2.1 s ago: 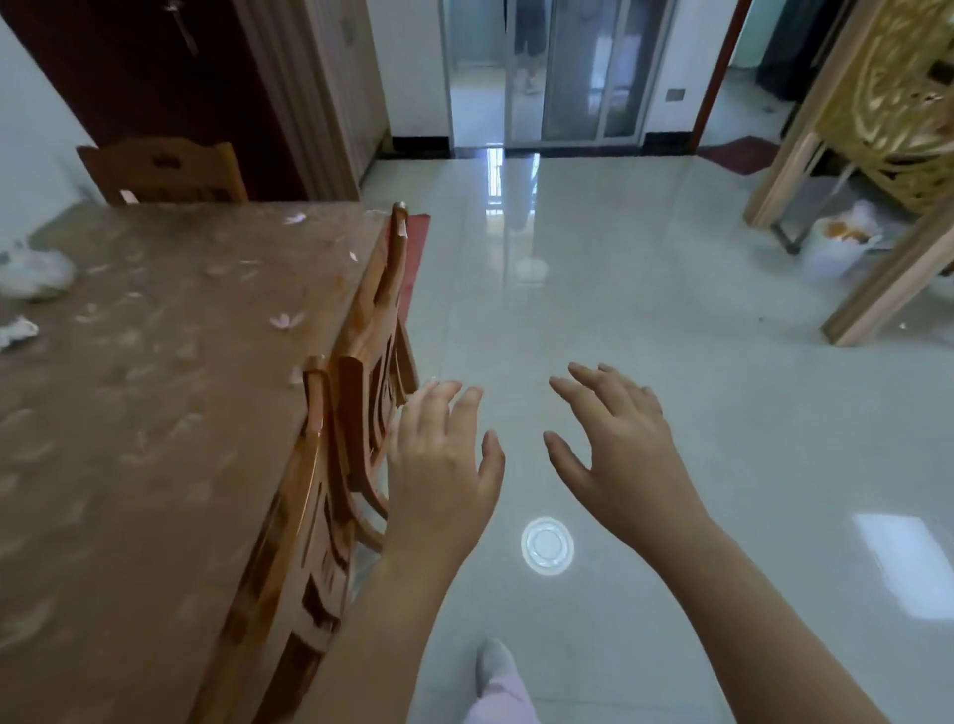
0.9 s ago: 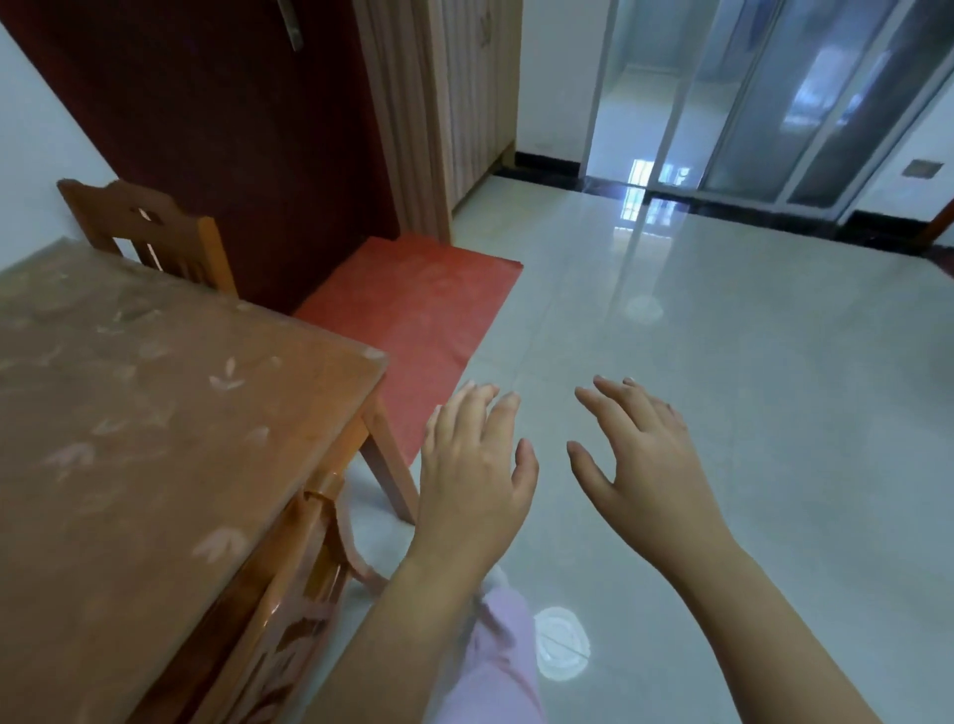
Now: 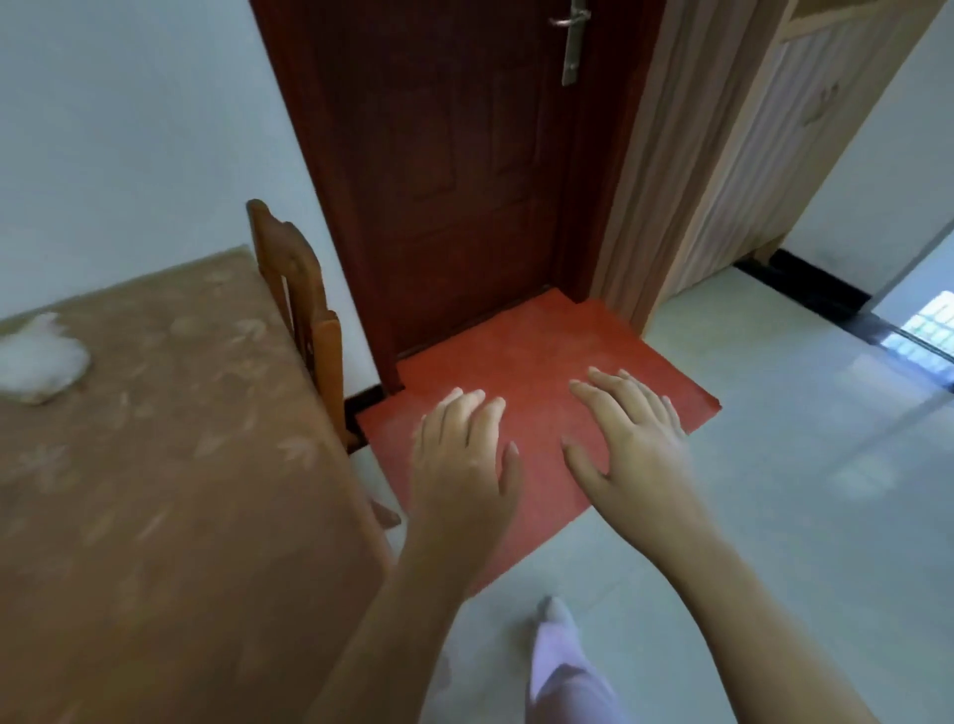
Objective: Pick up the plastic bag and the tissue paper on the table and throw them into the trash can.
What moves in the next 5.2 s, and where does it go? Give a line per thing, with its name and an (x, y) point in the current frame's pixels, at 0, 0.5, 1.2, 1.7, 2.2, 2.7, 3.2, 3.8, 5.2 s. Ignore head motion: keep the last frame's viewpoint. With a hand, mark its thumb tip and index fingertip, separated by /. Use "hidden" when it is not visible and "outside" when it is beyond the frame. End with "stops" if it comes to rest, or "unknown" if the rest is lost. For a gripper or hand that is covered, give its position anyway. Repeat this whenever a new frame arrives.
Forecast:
crumpled white tissue: outside outside outside outside outside outside outside outside (49, 360)
translucent plastic bag with food scraps: (36, 363) (36, 363) (36, 363) (36, 363) (36, 363) (36, 363) (18, 371) (43, 374) (86, 331)
left hand: (500, 444)/(491, 404) (425, 283)/(402, 275) (176, 270)/(149, 275) (55, 310)/(19, 324) outside outside outside outside (68, 373)/(47, 351)
right hand: (562, 435)/(568, 390) (465, 267)/(453, 230) (212, 243)/(185, 218) (79, 270)/(37, 253) (30, 341)/outside (31, 386)/(3, 376) (27, 388)/(8, 380) (61, 390)/(49, 389) (76, 330)/(50, 332)

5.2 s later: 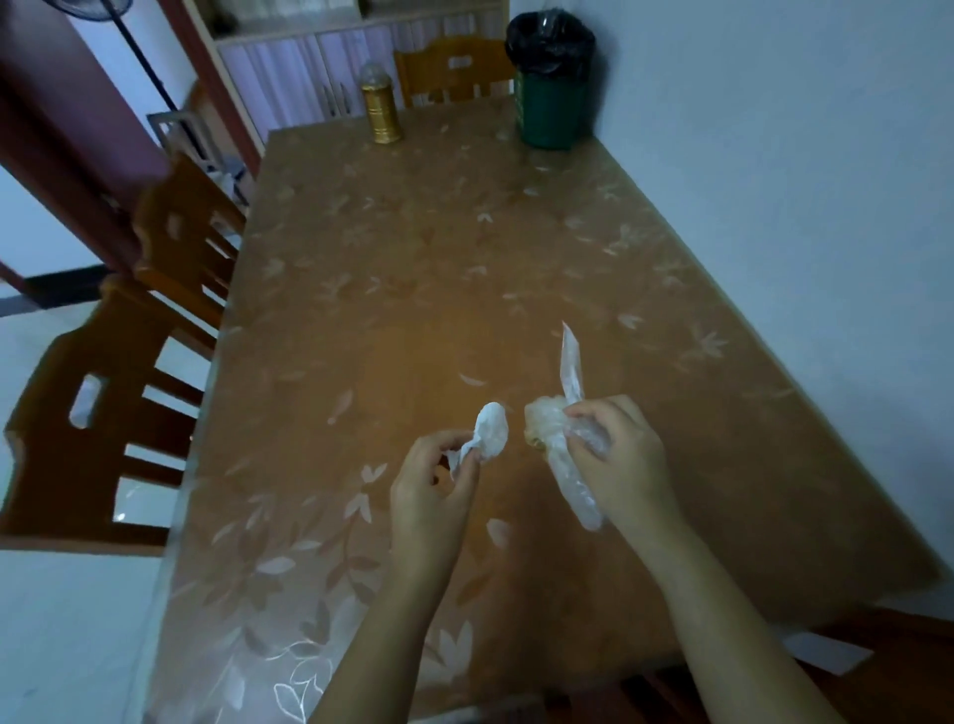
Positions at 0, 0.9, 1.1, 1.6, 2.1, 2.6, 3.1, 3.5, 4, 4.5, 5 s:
crumpled white tissue: (483, 436) outside outside outside outside outside outside outside outside (9, 34) outside
translucent plastic bag with food scraps: (568, 445) outside outside outside outside outside outside outside outside (43, 47) (172, 8)
left hand: (476, 451)/(482, 438) outside outside outside outside outside outside outside outside (16, 40)/(3, 30) outside
right hand: (572, 434)/(563, 413) (87, 701)/(38, 704) outside outside outside outside outside outside outside (47, 39)/(37, 26) outside

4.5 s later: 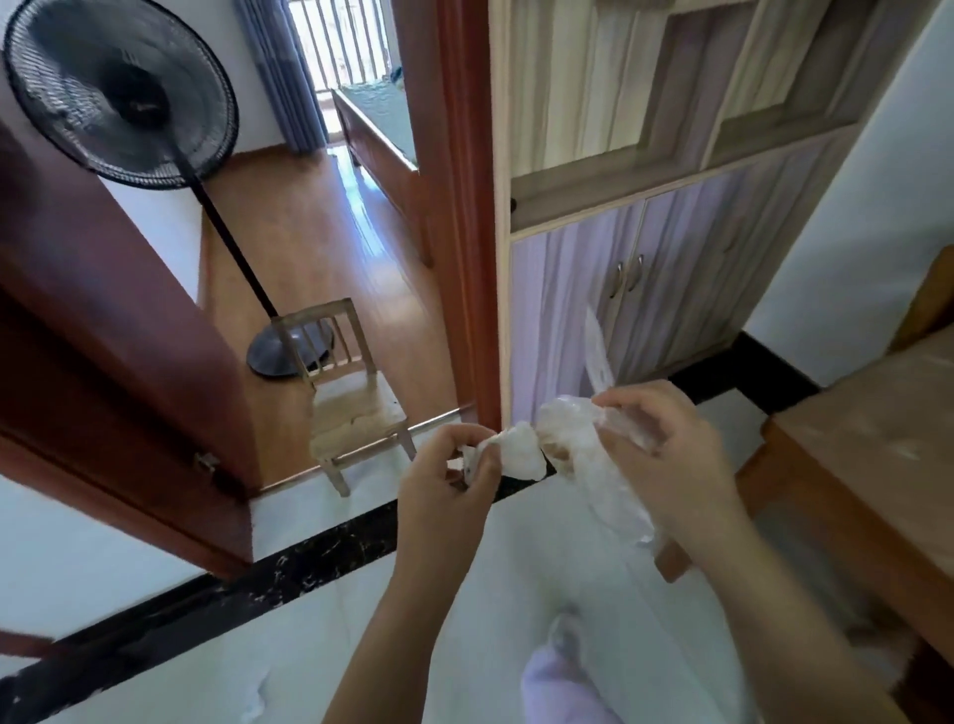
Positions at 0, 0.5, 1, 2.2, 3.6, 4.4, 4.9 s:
crumpled white tissue: (513, 452) (648, 214) (720, 139) outside outside hidden hidden
translucent plastic bag with food scraps: (593, 457) (704, 239) (764, 161) outside outside outside outside
left hand: (495, 444)/(503, 447) (632, 214)/(642, 201) (712, 140)/(717, 130) outside outside outside outside
right hand: (595, 428)/(590, 407) (714, 220)/(713, 206) (776, 144)/(780, 132) outside outside outside outside

